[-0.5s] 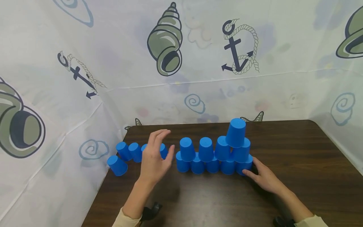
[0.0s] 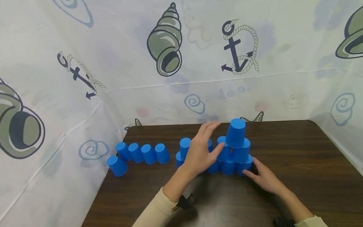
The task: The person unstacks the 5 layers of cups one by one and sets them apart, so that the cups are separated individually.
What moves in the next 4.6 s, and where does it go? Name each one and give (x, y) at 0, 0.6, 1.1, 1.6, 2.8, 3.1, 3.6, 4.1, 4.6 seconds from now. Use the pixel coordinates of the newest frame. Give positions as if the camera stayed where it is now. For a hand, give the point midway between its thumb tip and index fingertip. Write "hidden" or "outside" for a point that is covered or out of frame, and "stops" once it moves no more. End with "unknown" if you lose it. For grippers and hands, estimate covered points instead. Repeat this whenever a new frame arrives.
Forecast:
blue plastic cup: (236, 133) (237, 133) (229, 133) (164, 141) (131, 165) (131, 165) (132, 164) (132, 164) (132, 161)
left hand: (218, 133) (233, 129) (224, 132) (157, 141) (126, 164) (125, 164) (125, 163) (124, 162) (138, 152)

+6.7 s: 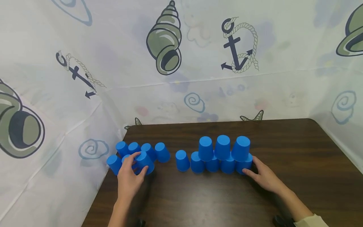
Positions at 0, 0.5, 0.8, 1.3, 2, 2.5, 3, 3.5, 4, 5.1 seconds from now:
blue plastic cup: (206, 148) (206, 148) (206, 148) (206, 148) (206, 148) (206, 148) (206, 148) (206, 148) (206, 147) (186, 150)
left hand: (139, 159) (140, 163) (141, 163) (140, 163) (139, 163) (137, 163) (157, 156) (196, 150) (202, 146) (181, 149)

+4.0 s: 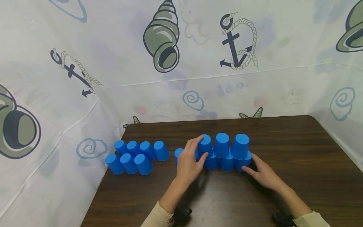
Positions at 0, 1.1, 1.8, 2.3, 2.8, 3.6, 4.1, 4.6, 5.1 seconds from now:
blue plastic cup: (205, 146) (184, 148) (158, 161) (160, 162) stops
left hand: (201, 144) (179, 148) (153, 160) (156, 160) (155, 161) (153, 162) (170, 154) (210, 149) (220, 144)

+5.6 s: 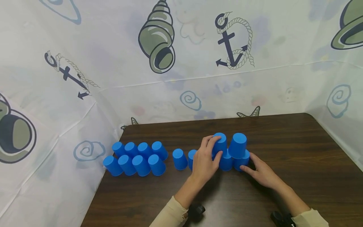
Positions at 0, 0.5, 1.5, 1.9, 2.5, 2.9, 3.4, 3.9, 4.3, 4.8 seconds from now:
blue plastic cup: (220, 144) (213, 146) (114, 178) (105, 181) (106, 181) (106, 181) stops
left hand: (217, 143) (209, 145) (108, 176) (98, 179) (97, 181) (97, 180) (94, 179) (107, 162) (169, 155) (223, 145)

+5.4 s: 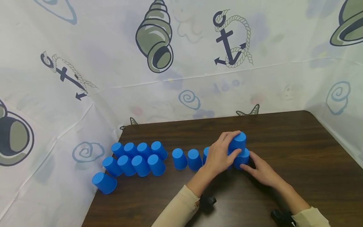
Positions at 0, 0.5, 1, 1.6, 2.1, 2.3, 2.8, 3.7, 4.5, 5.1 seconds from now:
blue plastic cup: (238, 143) (231, 142) (195, 147) (132, 171) (120, 180) (120, 181) (121, 182) (122, 181) stops
left hand: (236, 141) (229, 140) (191, 146) (125, 170) (115, 178) (114, 180) (115, 181) (113, 182) (165, 166) (176, 157)

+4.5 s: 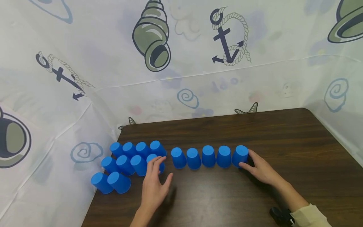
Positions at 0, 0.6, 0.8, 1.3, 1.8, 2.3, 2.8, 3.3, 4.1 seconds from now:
blue plastic cup: (179, 158) (179, 158) (179, 158) (179, 159) (167, 172) (136, 181) stops
left hand: (164, 166) (175, 157) (175, 156) (175, 156) (162, 169) (130, 178) (128, 179) (128, 179) (127, 175)

